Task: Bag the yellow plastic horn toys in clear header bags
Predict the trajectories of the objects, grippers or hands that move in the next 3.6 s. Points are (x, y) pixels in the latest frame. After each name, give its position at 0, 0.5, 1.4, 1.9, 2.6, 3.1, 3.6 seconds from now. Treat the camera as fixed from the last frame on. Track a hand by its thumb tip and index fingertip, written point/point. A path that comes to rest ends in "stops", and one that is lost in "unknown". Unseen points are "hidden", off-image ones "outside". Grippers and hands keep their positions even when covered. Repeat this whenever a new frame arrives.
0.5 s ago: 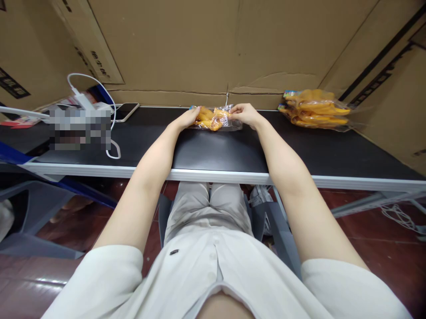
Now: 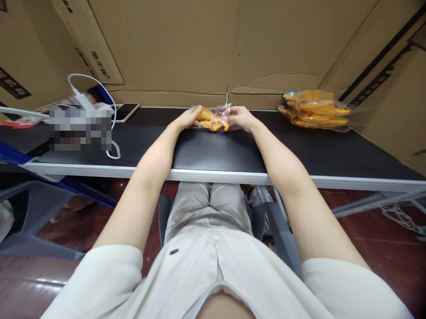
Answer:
left hand: (202, 106)/(204, 107) (201, 111)/(201, 105) (203, 113)/(206, 110) (195, 110)/(190, 103) (198, 111)/(201, 113) (196, 110)/(199, 113) unknown

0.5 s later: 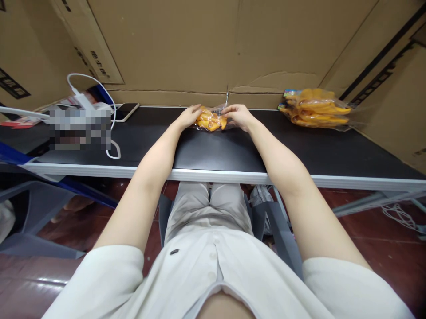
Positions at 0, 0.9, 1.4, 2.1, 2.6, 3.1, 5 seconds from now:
left hand: (201, 111)/(201, 105) (204, 113)/(206, 110) (195, 109)/(190, 103) (198, 111)/(201, 113) (196, 110)/(199, 112) unknown

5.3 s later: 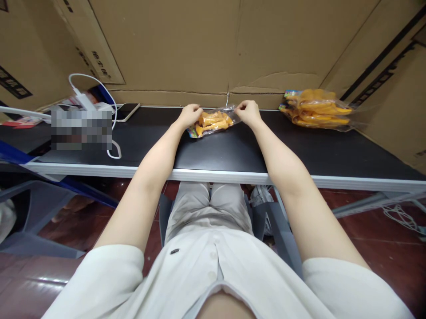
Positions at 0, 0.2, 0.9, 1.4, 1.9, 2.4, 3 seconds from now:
clear plastic header bag: (213, 122) (215, 124) (223, 129) (214, 133) stops
left hand: (200, 111)/(205, 112) (199, 112)/(202, 112) (199, 116)/(199, 119) (194, 117)/(194, 116) (197, 119)/(197, 113) (194, 121)/(197, 118) (197, 115)/(192, 110)
right hand: (236, 111)/(236, 112) (241, 108)/(238, 109) (236, 117)/(239, 111) (232, 120)/(232, 116) (233, 119)/(230, 115) (235, 124)/(232, 119) (225, 122)/(231, 119)

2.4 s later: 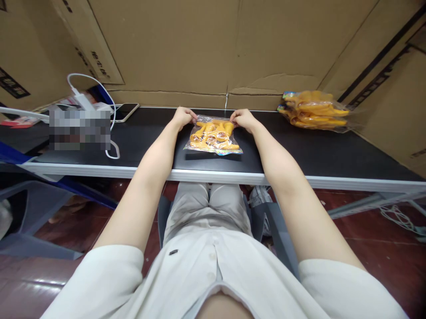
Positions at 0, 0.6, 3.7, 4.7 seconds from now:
clear plastic header bag: (214, 136) (213, 136) hidden (321, 92)
left hand: (193, 121)/(196, 118) (196, 115)/(191, 110) (191, 116)/(193, 105) (181, 117)/(182, 109)
right hand: (234, 124)/(231, 120) (224, 123)/(230, 119) unknown

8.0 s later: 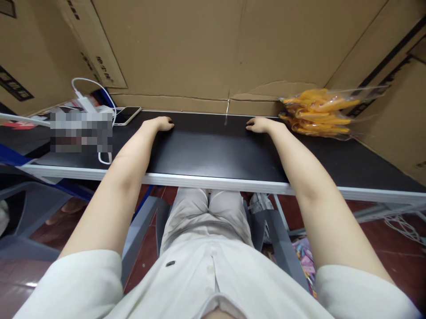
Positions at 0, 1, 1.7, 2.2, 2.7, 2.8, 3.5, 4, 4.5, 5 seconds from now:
clear plastic header bag: (324, 100) (328, 100) hidden hidden (221, 116) (220, 117) (219, 120) (219, 120) (215, 115) (217, 119)
left hand: (172, 126)/(171, 121) (179, 125)/(179, 123) (179, 127)/(179, 123) (202, 124)/(206, 111) (200, 128)/(205, 119) (199, 128)/(204, 119) unknown
right hand: (247, 127)/(245, 124) (327, 103)/(300, 101) unknown

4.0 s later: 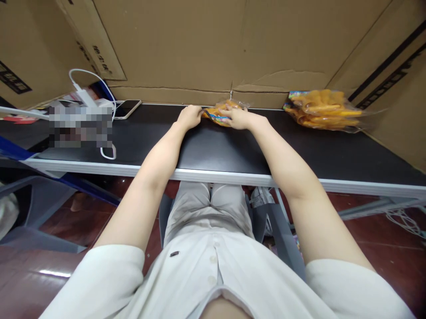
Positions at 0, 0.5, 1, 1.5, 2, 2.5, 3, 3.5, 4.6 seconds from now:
clear plastic header bag: (222, 113) (218, 108) (220, 112) (226, 102) (229, 92) (227, 93) (235, 83) (234, 74) (201, 68)
left hand: (201, 113)/(202, 116) (202, 104)/(202, 107) (207, 118)/(205, 109) (212, 96)/(211, 102) (220, 93)/(220, 82) (215, 95)/(211, 87) (220, 97)/(219, 98) (218, 110)/(223, 86) (208, 89)/(208, 73)
right hand: (217, 125)/(216, 116) (225, 117)/(224, 113) (237, 116)/(236, 110) (240, 98)/(246, 100) (246, 70)/(244, 81) (236, 88)/(239, 96) (244, 70)/(240, 79) (246, 69)/(241, 61) (241, 115)/(243, 113)

